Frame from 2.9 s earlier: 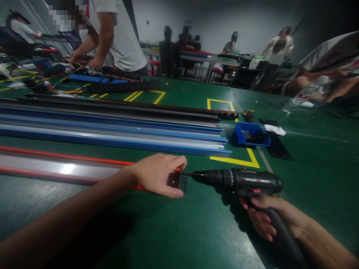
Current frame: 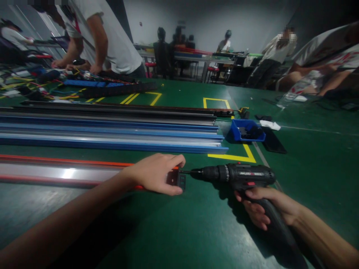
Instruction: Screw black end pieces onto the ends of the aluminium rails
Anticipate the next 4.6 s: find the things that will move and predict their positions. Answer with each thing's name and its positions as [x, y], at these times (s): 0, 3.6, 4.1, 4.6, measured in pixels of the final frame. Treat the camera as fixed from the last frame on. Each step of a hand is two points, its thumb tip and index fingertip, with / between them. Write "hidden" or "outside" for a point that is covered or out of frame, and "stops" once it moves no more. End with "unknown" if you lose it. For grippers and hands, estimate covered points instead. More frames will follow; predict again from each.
black cordless drill: [248, 180] hidden [324, 222] [324, 222]
orange-edged aluminium rail: [81, 174] [33, 184] [45, 189] outside
left hand: [180, 192]/[180, 172] [74, 193]/[90, 192] [95, 198]/[113, 194] [104, 201]/[110, 196]

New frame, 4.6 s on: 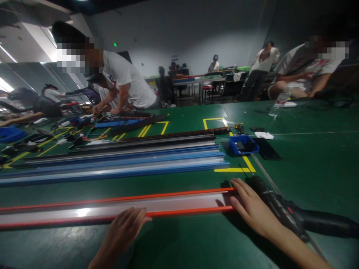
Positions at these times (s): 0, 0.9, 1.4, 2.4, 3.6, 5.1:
blue-edged aluminium rail: [119, 172] [119, 172] [114, 173] [118, 177] [116, 180] [118, 191]
left hand: [144, 217]/[147, 213] [120, 178]/[120, 170] [120, 178]/[120, 171] [114, 185]/[118, 177] [115, 185]/[116, 183] [113, 185]/[108, 192]
right hand: [232, 197]/[231, 182] [219, 179]/[220, 162] [211, 170]/[210, 157] [213, 175]/[210, 159] [215, 185]/[213, 168] [215, 192]/[219, 178]

